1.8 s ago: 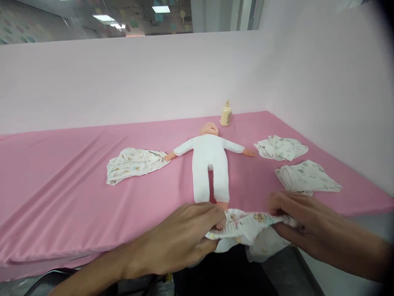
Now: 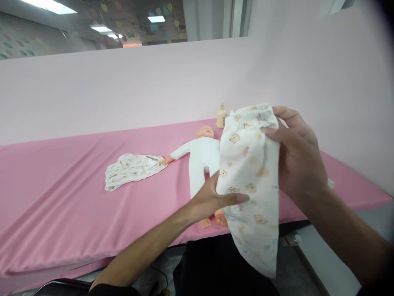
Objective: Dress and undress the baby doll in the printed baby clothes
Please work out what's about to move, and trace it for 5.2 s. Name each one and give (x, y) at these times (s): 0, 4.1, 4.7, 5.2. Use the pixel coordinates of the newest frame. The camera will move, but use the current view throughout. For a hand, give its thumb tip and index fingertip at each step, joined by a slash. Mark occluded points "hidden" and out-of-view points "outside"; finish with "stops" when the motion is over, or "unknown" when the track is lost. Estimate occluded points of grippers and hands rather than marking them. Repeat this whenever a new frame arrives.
printed baby pants: (251, 181) (126, 219) stops
right hand: (265, 130)/(267, 115) (252, 188)/(251, 188) stops

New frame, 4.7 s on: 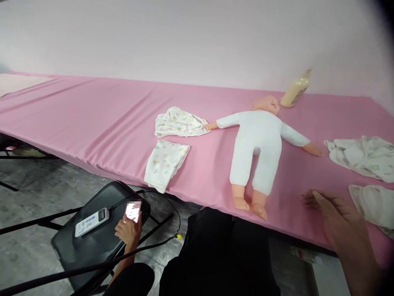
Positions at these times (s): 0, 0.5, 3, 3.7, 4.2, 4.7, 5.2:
white printed baby shirt: (363, 157) (363, 157) outside (312, 111) (299, 145) (245, 193) (242, 197)
smartphone: (132, 213) (133, 210) (105, 224) stops
left hand: (140, 214)/(125, 216) (141, 210)/(125, 212) (235, 162)/(232, 132) (221, 92)/(219, 107) (160, 94)/(153, 122) (214, 171)/(211, 165) (213, 162)/(218, 162)
right hand: (314, 194)/(310, 193) (314, 194)/(310, 193) outside unknown

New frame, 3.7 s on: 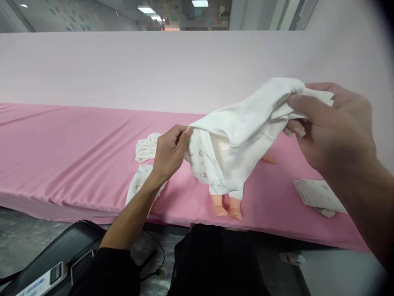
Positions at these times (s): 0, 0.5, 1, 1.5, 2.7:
white printed baby shirt: (243, 138) (244, 158) (222, 201) (219, 203) (226, 200)
left hand: (191, 129)/(192, 136) (148, 130)/(141, 150) (195, 186)/(193, 181) (193, 178)/(197, 178) (168, 183)/(171, 180)
right hand: (292, 104)/(299, 99) (316, 118)/(333, 124) (278, 181)/(281, 181) (248, 197)/(249, 192) (273, 183)/(274, 187)

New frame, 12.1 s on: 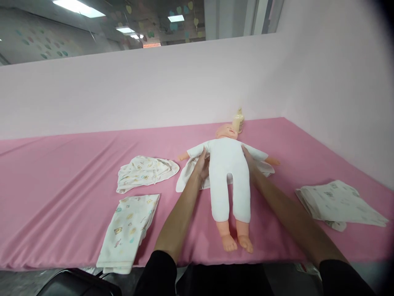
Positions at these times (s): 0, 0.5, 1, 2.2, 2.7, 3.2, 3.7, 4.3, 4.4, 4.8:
white printed baby shirt: (188, 175) (188, 175) (188, 175) (192, 173) (191, 174) (193, 173) stops
baby doll: (228, 164) (228, 166) (229, 166) (230, 168) (229, 164) (227, 169) stops
left hand: (209, 147)/(217, 152) (207, 150)/(209, 154) (208, 154)/(208, 155) (180, 151)/(181, 154) (186, 149)/(185, 151) (189, 152)/(187, 154) unknown

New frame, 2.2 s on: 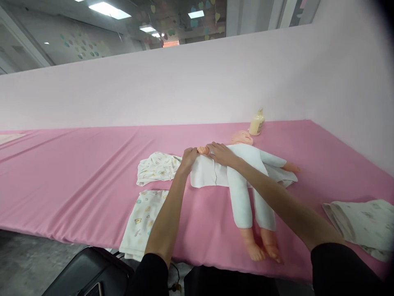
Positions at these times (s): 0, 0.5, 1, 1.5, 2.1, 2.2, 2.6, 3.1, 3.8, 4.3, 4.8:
white printed baby shirt: (207, 173) (208, 174) (209, 173) (209, 173) (209, 172) (209, 172) (211, 171) (214, 167) (219, 168) (223, 169) (218, 162)
left hand: (197, 149)/(197, 153) (203, 148)/(202, 150) (206, 151)/(203, 153) unknown
right hand: (207, 154)/(207, 150) (212, 156)/(210, 152) (218, 161)/(219, 150) (220, 156)/(221, 153) (210, 159)/(212, 153) (210, 157)/(212, 152) (220, 161)/(221, 150) (225, 159)/(224, 148) (248, 147)/(250, 145) (252, 149)/(254, 154) (265, 152)/(266, 157)

